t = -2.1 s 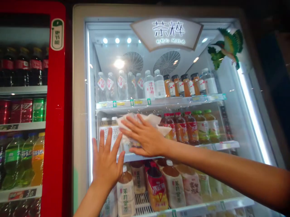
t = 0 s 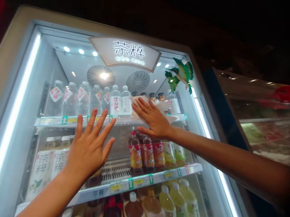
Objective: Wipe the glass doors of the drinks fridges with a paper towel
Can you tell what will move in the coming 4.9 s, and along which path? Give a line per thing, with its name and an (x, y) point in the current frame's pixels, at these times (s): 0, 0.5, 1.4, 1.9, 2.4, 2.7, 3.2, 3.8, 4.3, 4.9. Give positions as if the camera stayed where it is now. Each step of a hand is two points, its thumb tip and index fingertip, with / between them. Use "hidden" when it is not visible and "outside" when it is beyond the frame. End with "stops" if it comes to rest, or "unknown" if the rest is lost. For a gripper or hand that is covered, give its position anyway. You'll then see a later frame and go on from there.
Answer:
white paper towel: (153, 111) (85, 128) (124, 191) (185, 195) (237, 197) (242, 205) (191, 216) outside outside outside
left hand: (114, 140)/(118, 119) (45, 151)/(40, 125) outside/(66, 205) (137, 216)/(136, 192) (180, 201)/(185, 179) (180, 207)/(184, 184) outside/(137, 203) outside outside outside
right hand: (134, 137)/(131, 110) (69, 153)/(54, 119) outside/(108, 179) (164, 202)/(168, 174) (211, 193)/(213, 168) (215, 204)/(218, 178) outside/(171, 190) outside/(91, 215) outside outside/(183, 208)

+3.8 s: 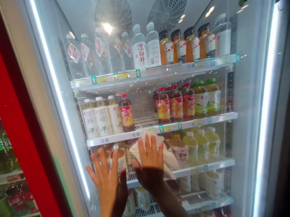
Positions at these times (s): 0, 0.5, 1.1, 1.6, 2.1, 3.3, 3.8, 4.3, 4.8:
white paper towel: (153, 153) (160, 181) (229, 148) (281, 146) (275, 145) (132, 119) (158, 68) (225, 77) outside
left hand: (120, 167)/(114, 151) (123, 174)/(119, 161) (176, 163)/(187, 149) (209, 153)/(233, 137) (206, 148)/(217, 130) (103, 135)/(97, 119) (120, 109)/(116, 85) (196, 87)/(213, 51) (238, 79)/(265, 45)
right hand: (134, 160)/(140, 142) (140, 179)/(139, 163) (205, 157)/(215, 139) (249, 148)/(264, 130) (238, 138)/(258, 121) (114, 146)/(102, 118) (136, 100)/(132, 68) (203, 101)/(198, 71) (252, 66)/(266, 29)

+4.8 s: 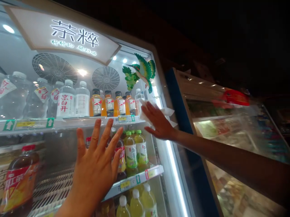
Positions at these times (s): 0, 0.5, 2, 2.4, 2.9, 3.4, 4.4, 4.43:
white paper towel: (155, 116) (128, 138) outside outside (169, 192) (187, 211) outside outside
left hand: (122, 151)/(125, 129) (93, 159)/(95, 135) outside outside outside outside/(143, 216) outside outside
right hand: (142, 135)/(141, 112) (115, 149)/(112, 121) outside outside/(84, 215) (157, 209)/(155, 185) (170, 210)/(171, 188) outside outside

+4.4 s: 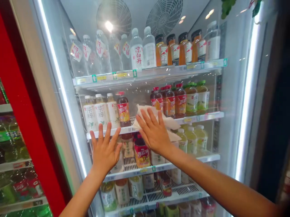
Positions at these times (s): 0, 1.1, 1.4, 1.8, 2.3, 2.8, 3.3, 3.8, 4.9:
white paper towel: (155, 123) (206, 132) (244, 135) (262, 140) (225, 135) (160, 155) (135, 168) (152, 158) (263, 154)
left hand: (122, 143)/(120, 129) (182, 138)/(186, 122) (208, 138)/(216, 122) (217, 141)/(229, 125) (194, 151)/(203, 136) (129, 160)/(132, 148) (110, 167)/(109, 155) (124, 163)/(123, 150) (231, 152)/(242, 138)
right hand: (139, 136)/(134, 123) (192, 133)/(200, 117) (217, 135)/(233, 119) (231, 138)/(246, 122) (201, 143)/(214, 126) (144, 159)/(144, 145) (120, 169)/(117, 156) (135, 161)/(136, 145) (234, 149)/(247, 135)

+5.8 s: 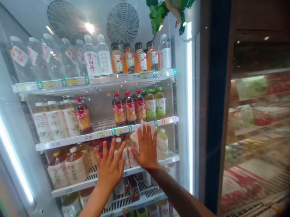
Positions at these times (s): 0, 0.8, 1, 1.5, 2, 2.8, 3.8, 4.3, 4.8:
white paper towel: (148, 137) (71, 152) (71, 170) (106, 153) (163, 116) (158, 85) (56, 101) (52, 93) (115, 110)
left hand: (125, 157)/(125, 144) (45, 168)/(34, 157) (45, 169)/(32, 159) (79, 158)/(70, 147) (124, 142)/(122, 129) (122, 117)/(122, 101) (31, 130)/(12, 112) (33, 127)/(11, 109) (87, 119)/(78, 100)
right hand: (131, 149)/(139, 133) (54, 163)/(51, 146) (59, 169)/(51, 154) (94, 155)/(88, 142) (151, 124)/(151, 111) (143, 97)/(148, 77) (38, 113)/(23, 89) (33, 112)/(27, 88) (101, 120)/(95, 97)

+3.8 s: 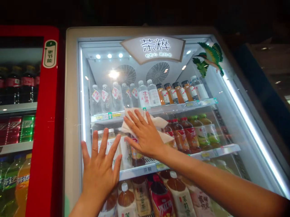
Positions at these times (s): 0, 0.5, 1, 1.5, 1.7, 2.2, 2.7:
white paper towel: (145, 126) (138, 119) (197, 134) (257, 120) (268, 127) (272, 150) (221, 154)
left hand: (120, 155)/(120, 136) (122, 151)/(121, 132) (172, 144)/(173, 124) (227, 133)/(233, 114) (234, 134)/(238, 117) (230, 159)/(231, 139) (188, 192)/(191, 171)
right hand: (123, 137)/(122, 116) (120, 136)/(120, 115) (178, 146)/(175, 122) (230, 132)/(235, 111) (240, 133)/(245, 111) (242, 159)/(244, 134) (202, 171)/(211, 149)

